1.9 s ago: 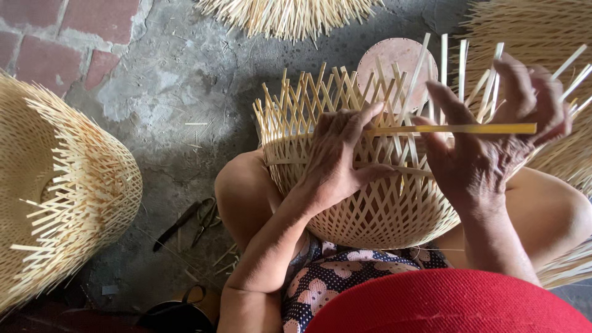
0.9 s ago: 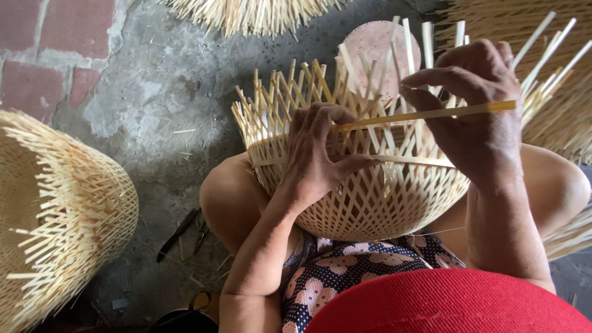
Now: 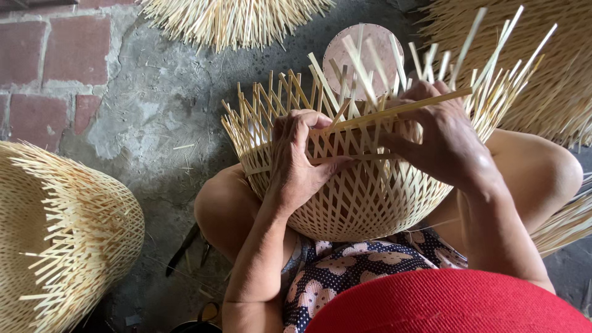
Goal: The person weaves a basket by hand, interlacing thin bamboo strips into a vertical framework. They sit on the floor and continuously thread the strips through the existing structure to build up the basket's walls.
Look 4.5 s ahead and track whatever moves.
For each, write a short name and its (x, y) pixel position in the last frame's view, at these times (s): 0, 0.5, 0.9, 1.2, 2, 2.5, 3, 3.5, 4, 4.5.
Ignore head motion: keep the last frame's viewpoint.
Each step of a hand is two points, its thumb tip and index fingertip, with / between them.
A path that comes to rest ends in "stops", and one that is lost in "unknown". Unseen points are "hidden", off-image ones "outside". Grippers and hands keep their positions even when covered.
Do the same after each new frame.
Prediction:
open-weave bamboo basket: (359, 155) (357, 158) (353, 157) (350, 158) (351, 159) (352, 160) (352, 161) (354, 150) (341, 167) (344, 163)
long yellow bamboo strip: (396, 111) (395, 109) (400, 107) (399, 108) (402, 109) (403, 112) (403, 119) (393, 98) (381, 104) (379, 108)
left hand: (354, 159)/(327, 123) (355, 162)/(325, 122) (354, 163)/(323, 120) (354, 163)/(322, 121) (356, 162)/(325, 122) (358, 164)/(326, 122) (330, 144)/(320, 112) (329, 129)/(312, 101) (333, 127)/(325, 113) (331, 132)/(323, 94)
right hand: (384, 137)/(388, 121) (366, 133)/(369, 115) (355, 133)/(366, 110) (347, 137)/(355, 113) (349, 141)/(346, 118) (356, 115)/(367, 110) (350, 119)/(358, 110) (362, 113)/(358, 91) (349, 126)/(350, 113) (391, 88)/(368, 81)

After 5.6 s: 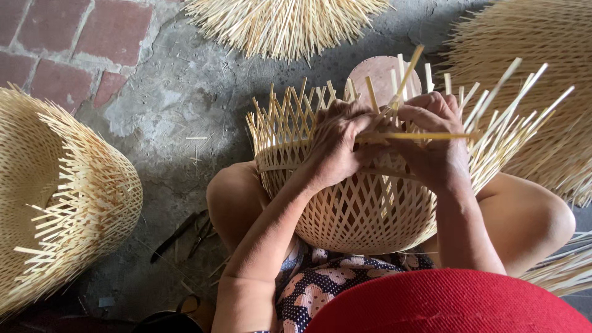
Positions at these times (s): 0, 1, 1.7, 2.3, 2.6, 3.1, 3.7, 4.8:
long yellow bamboo strip: (416, 136) (404, 130) (410, 127) (400, 139) (404, 137) (417, 137) (413, 138) (411, 142)
left hand: (383, 155)/(383, 126) (381, 147)/(377, 111) (382, 151)/(373, 100) (372, 123)/(358, 90) (394, 170)/(384, 120) (387, 176)/(374, 121) (381, 170)/(370, 123) (375, 161)/(378, 127)
right hand: (389, 130)/(399, 116) (386, 135)/(390, 129) (421, 121)/(438, 121) (422, 136)/(429, 139) (433, 145)/(446, 137) (479, 144)/(477, 121) (493, 154)/(497, 146) (393, 154)/(401, 141)

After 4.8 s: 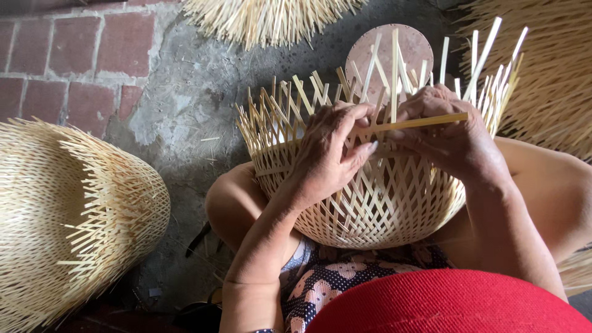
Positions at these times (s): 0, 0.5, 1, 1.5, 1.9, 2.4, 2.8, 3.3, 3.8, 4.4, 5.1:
long yellow bamboo strip: (412, 123) (416, 128) (414, 121) (416, 125) (411, 129) (413, 121) (403, 129) (395, 129) (392, 129) (384, 123) (391, 126)
left hand: (376, 148)/(370, 112) (377, 146)/(369, 111) (381, 144)/(379, 123) (388, 148)/(381, 124) (382, 148)/(375, 119) (382, 138)/(382, 122) (368, 124)/(367, 94) (377, 164)/(367, 160) (386, 175)/(377, 179) (361, 183)/(354, 193) (361, 189)/(333, 156)
right hand: (395, 138)/(402, 122) (400, 141)/(405, 129) (410, 125)/(403, 110) (409, 135)/(411, 121) (431, 130)/(405, 115) (407, 144)/(423, 136) (423, 124)/(431, 126) (421, 124)/(432, 124) (419, 124)/(429, 128) (417, 115)/(426, 121) (424, 120)/(433, 129)

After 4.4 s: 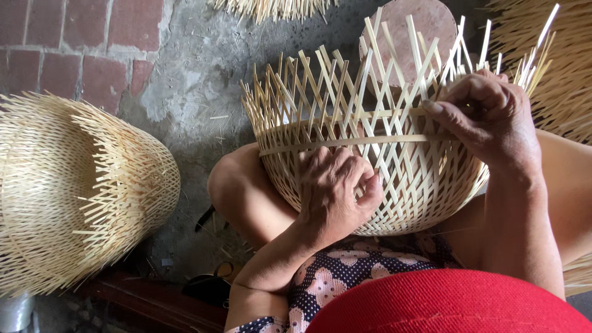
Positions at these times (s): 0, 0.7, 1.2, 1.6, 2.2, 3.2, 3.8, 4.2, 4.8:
open-weave bamboo basket: (375, 152) (372, 153) (366, 154) (373, 158) (376, 156) (373, 158) (368, 162) (367, 162) (371, 159)
long yellow bamboo strip: (398, 113) (404, 116) (401, 116) (407, 120) (418, 118) (408, 117) (412, 124) (415, 124) hidden
left hand: (369, 175)/(361, 184) (368, 180)/(342, 144) (354, 193)/(327, 148) (358, 183)/(341, 140) (396, 157)/(383, 106) (400, 146)/(398, 128) (404, 154)/(400, 132) (405, 153)/(400, 134) (407, 151)/(388, 118)
right hand: (433, 106)/(442, 113) (440, 113)/(449, 122) (444, 111)/(457, 120) (446, 116)/(455, 120) (448, 114)/(459, 118) (412, 110)/(416, 90) (416, 91)/(417, 81) (420, 83)/(423, 82) (395, 105)/(399, 95)

